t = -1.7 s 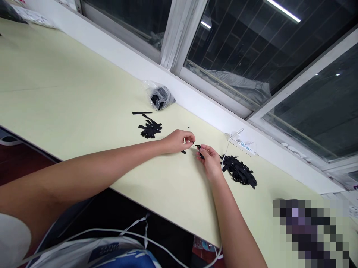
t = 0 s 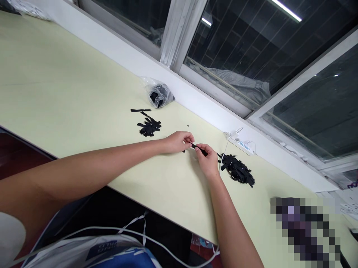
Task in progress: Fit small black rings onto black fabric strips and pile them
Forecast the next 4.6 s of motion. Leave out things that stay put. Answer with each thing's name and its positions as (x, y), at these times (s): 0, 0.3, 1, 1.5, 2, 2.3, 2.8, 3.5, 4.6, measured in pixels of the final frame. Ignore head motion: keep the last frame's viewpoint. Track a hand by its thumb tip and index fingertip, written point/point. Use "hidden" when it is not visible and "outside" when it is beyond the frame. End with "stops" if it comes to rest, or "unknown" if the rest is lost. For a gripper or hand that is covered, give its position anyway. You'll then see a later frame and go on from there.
left hand: (191, 146)/(193, 144) (188, 150)/(190, 151) (185, 147)/(186, 149) (184, 147)/(185, 149) (183, 149)/(181, 151) (182, 149)/(182, 151) (184, 146)/(188, 146) (193, 148)/(194, 146) (195, 149)/(195, 146)

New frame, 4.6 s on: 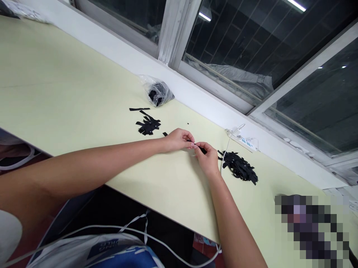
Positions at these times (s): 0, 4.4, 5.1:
black fabric strip: (165, 134) (192, 149) (191, 148)

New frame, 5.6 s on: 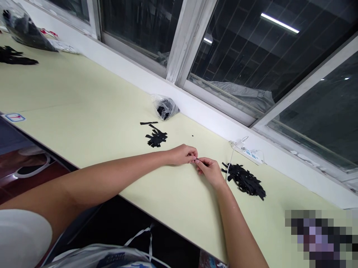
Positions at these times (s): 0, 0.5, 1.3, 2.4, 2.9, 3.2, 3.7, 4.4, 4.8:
black fabric strip: (200, 162) (203, 161) (200, 162) (201, 161) (203, 154) (203, 154) (202, 154) (199, 156) (199, 156)
left hand: (195, 158)/(197, 159) (194, 160)/(199, 162) (192, 158)/(193, 164) (192, 157)/(191, 162) (188, 157)/(191, 158) (189, 156)/(194, 156) (195, 149)/(200, 150) (198, 158)/(199, 158) (197, 158)/(197, 155)
right hand: (196, 160)/(194, 162) (196, 159)/(196, 159) (194, 160)/(191, 159) (196, 158)/(195, 161) (205, 155)/(205, 158) (207, 155)/(206, 158) (205, 156)/(205, 158) (202, 159)/(200, 157) (201, 158)/(198, 156)

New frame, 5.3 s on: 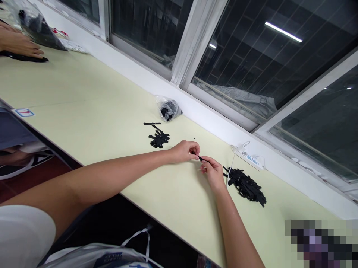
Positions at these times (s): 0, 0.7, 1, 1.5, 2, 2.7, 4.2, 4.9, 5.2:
small black ring: (189, 159) (189, 159) (189, 159) (193, 157) (196, 155) (199, 156) hidden hidden hidden
left hand: (198, 159)/(198, 155) (198, 159)/(200, 157) (190, 156)/(192, 155) (188, 159)/(189, 160) (196, 156)/(196, 153) (200, 156)/(198, 153) (200, 159)/(200, 155) (204, 162)/(201, 156) (204, 159)/(201, 155)
right hand: (203, 161)/(200, 158) (200, 160)/(200, 160) (206, 157)/(206, 159) (204, 158)/(204, 159) (205, 158)/(205, 159) (207, 158)/(207, 160) (202, 159)/(201, 161) (200, 158)/(200, 159) (200, 157)/(200, 158)

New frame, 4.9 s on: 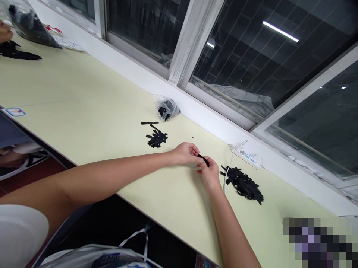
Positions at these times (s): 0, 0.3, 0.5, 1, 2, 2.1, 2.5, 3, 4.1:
black fabric strip: (204, 159) (203, 158) (203, 158) (204, 157) (256, 189) hidden hidden hidden hidden
left hand: (202, 162)/(199, 155) (202, 158)/(199, 154) (201, 158)/(199, 154) (200, 155)/(199, 153) (192, 151)/(195, 150) (191, 150)/(194, 150) (224, 225)/(235, 225) (223, 220)/(233, 227) (221, 221)/(232, 222)
right hand: (198, 157)/(198, 158) (198, 156)/(198, 157) (198, 156)/(199, 158) (200, 156)/(200, 158) (256, 182)/(256, 184) (266, 181)/(263, 181) (209, 155)/(210, 152) (205, 156)/(206, 154) (206, 157)/(207, 155)

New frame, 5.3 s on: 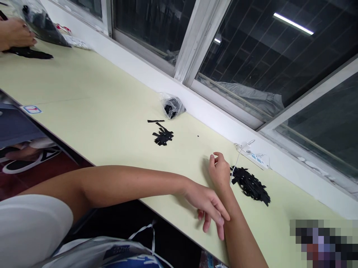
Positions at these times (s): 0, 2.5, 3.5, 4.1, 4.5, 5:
black fabric strip: hidden hidden (188, 135) (205, 154) (204, 155) hidden

